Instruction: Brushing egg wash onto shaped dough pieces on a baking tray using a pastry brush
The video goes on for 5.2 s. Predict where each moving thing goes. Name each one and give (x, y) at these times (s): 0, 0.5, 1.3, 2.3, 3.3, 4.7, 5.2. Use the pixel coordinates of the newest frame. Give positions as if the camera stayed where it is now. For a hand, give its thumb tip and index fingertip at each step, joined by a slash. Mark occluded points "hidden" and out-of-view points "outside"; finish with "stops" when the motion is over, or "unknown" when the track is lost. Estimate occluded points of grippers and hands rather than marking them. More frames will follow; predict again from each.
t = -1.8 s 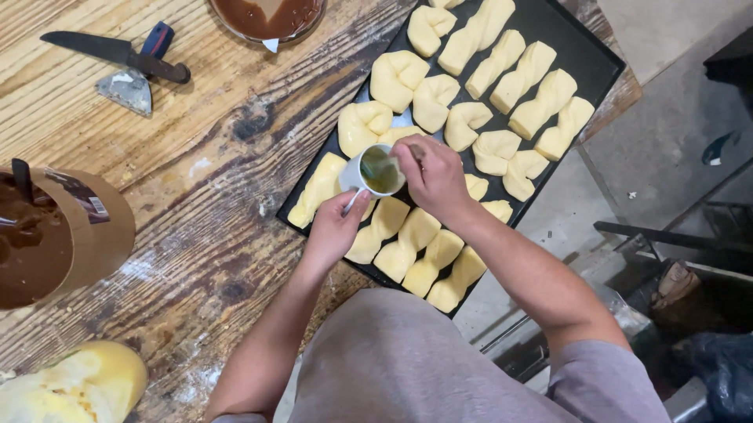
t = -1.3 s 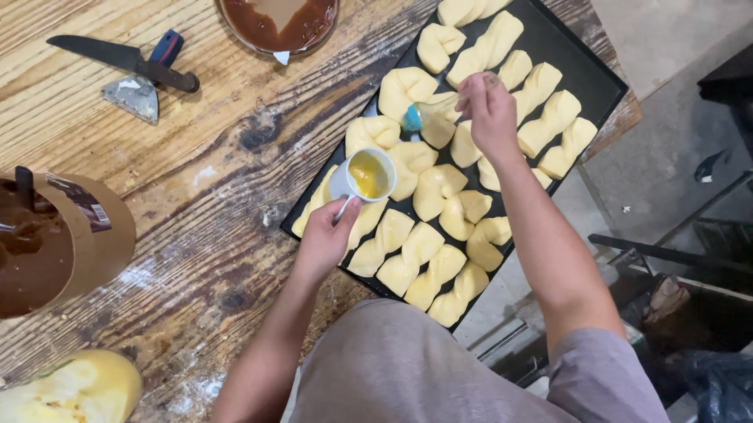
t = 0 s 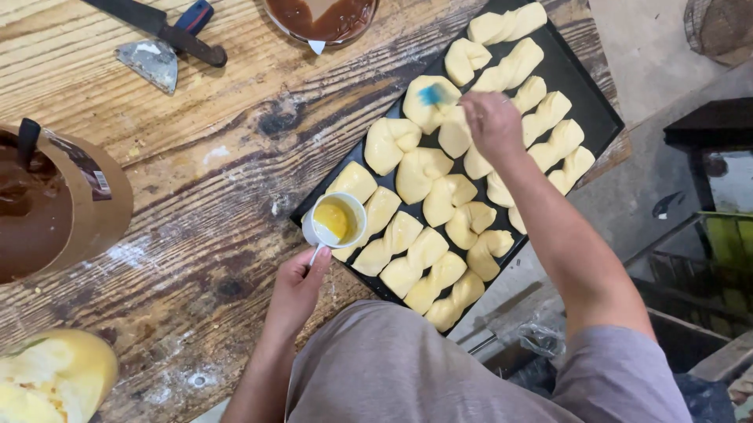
white mug of egg wash: (334, 221) (378, 221) (423, 199) (362, 233) (441, 231) (404, 264) (441, 257)
pastry brush with blue bristles: (459, 100) (479, 206) (515, 177) (471, 140) (475, 241) (490, 181) (515, 268)
left hand: (325, 248)/(332, 269) (370, 248)/(367, 272) (410, 213)/(404, 235) (351, 257)/(349, 285) (430, 245)/(424, 265) (395, 286)/(396, 309) (434, 274)/(425, 298)
right hand: (461, 104)/(460, 100) (548, 208)/(507, 211) (571, 169)/(540, 172) (458, 148)/(461, 141) (482, 233)/(470, 230) (477, 192)/(481, 188) (580, 283)/(547, 273)

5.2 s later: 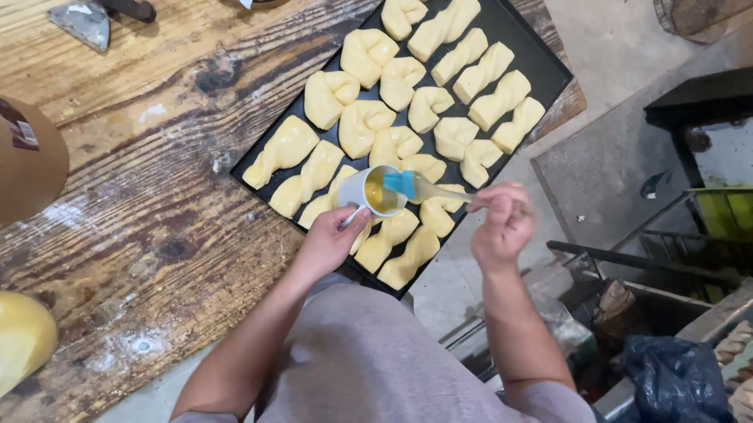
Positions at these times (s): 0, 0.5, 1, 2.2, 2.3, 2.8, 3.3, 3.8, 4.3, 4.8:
white mug of egg wash: (373, 192) (404, 188) (407, 195) (348, 214) (349, 212) (390, 218) (435, 208) (418, 243) (434, 234) (472, 213)
pastry brush with blue bristles: (445, 194) (432, 198) (513, 126) (491, 151) (463, 163) (452, 241) (506, 202) (508, 159) (540, 179) (511, 213)
left hand: (367, 211)/(360, 235) (403, 200)/(392, 220) (398, 209)/(388, 233) (338, 235)/(335, 258) (339, 232)/(336, 257) (385, 236)/(378, 254) (423, 227)/(420, 246) (416, 267)/(423, 275) (429, 255)/(439, 264) (475, 229)/(472, 249)
right hand: (506, 199)/(478, 197) (428, 197)/(426, 196) (534, 120)/(522, 124) (508, 151)/(505, 150) (472, 167)/(470, 169) (497, 252)/(467, 253) (559, 200)/(531, 202) (528, 150)/(518, 155) (561, 163)/(551, 171) (510, 206)/(503, 210)

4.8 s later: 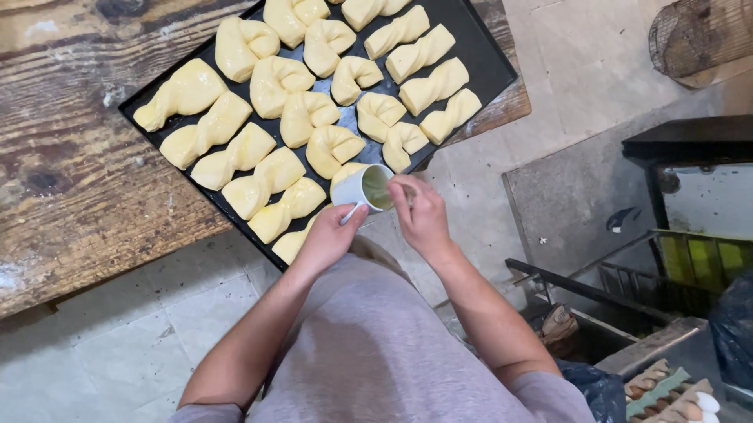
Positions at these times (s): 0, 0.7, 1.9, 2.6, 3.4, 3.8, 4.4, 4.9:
white mug of egg wash: (365, 189) (355, 189) (379, 194) (340, 200) (393, 170) (401, 172) (438, 149) (439, 148)
pastry brush with blue bristles: (394, 190) (444, 131) (406, 192) (437, 153) (480, 138) (463, 119) (473, 129) (482, 124)
left hand: (365, 206)/(360, 228) (350, 211)/(354, 227) (382, 206)/(370, 229) (339, 220)/(340, 238) (390, 186)/(380, 207) (394, 191)/(397, 211) (437, 168)/(438, 191) (438, 167)/(438, 192)
right hand: (391, 182)/(388, 187) (479, 121)/(465, 126) (405, 185)/(403, 189) (463, 139)/(454, 148) (536, 130)/(512, 138) (478, 106)/(474, 111) (487, 140)/(486, 139) (493, 135)/(493, 130)

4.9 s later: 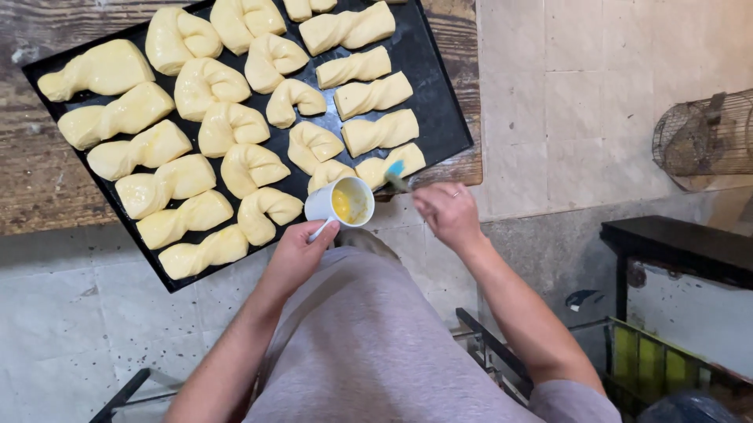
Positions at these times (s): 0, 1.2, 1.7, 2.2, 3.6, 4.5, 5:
white mug of egg wash: (341, 203) (325, 207) (327, 205) (329, 196) (322, 179) (310, 184) (319, 180)
pastry brush with blue bristles: (406, 187) (383, 181) (427, 126) (405, 154) (400, 124) (403, 113) (411, 101)
left hand: (336, 223)/(325, 250) (324, 228)/(314, 253) (327, 224)/(312, 251) (330, 214)/(313, 242) (318, 197)/(314, 222) (309, 203)/(290, 234) (320, 199)/(303, 228)
right hand: (413, 202)/(416, 196) (395, 169)/(395, 173) (439, 136)/(437, 133) (415, 168)/(417, 162) (424, 105)/(421, 111) (416, 110)/(412, 111) (446, 90)/(434, 95)

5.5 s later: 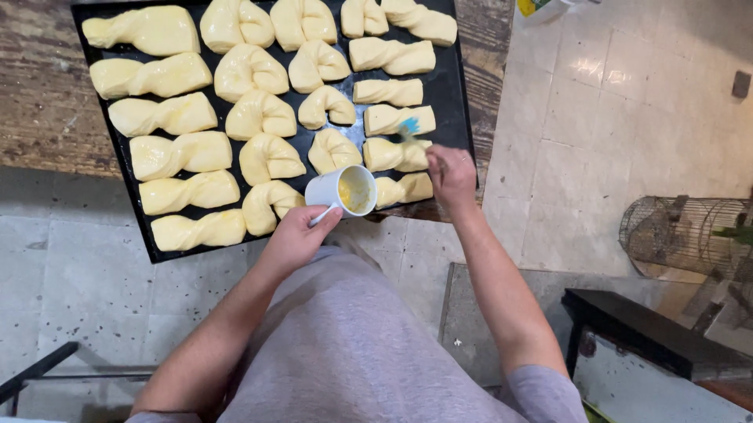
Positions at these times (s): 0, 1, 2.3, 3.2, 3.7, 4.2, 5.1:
white mug of egg wash: (342, 192) (364, 186) (311, 139) (320, 126) (318, 120) (305, 117) (309, 105)
pastry brush with blue bristles: (420, 142) (400, 188) (399, 112) (381, 141) (415, 85) (396, 68) (418, 70)
left hand: (339, 209)/(325, 234) (363, 199)/(341, 220) (311, 160)/(287, 183) (319, 147)/(292, 168) (320, 139)/(298, 160) (307, 137)/(284, 161) (308, 126)/(284, 146)
right hand: (427, 157)/(426, 152) (404, 180)/(397, 184) (402, 114)/(402, 111) (423, 137)/(407, 149) (460, 70)/(438, 81) (414, 52)/(411, 60) (432, 76)/(431, 74)

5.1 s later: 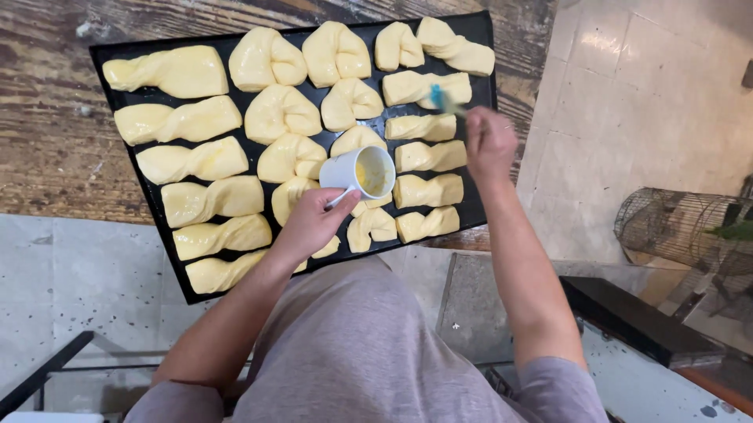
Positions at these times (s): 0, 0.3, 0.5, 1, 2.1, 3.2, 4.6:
white mug of egg wash: (359, 174) (358, 166) (363, 160) (374, 156) (344, 152) (353, 144) (345, 151)
pastry brush with blue bristles: (455, 108) (469, 105) (467, 128) (403, 163) (417, 74) (440, 82) (444, 53)
left hand: (356, 193)/(335, 219) (355, 186)/(334, 214) (360, 180)/(341, 207) (372, 174)/(360, 200) (343, 175)/(324, 204) (353, 163)/(333, 188) (343, 172)/(321, 202)
right hand: (471, 117)/(468, 112) (484, 113)/(481, 109) (511, 147)/(488, 148) (407, 157)/(402, 158) (418, 72)/(418, 71) (491, 56)/(463, 73) (457, 51)/(454, 50)

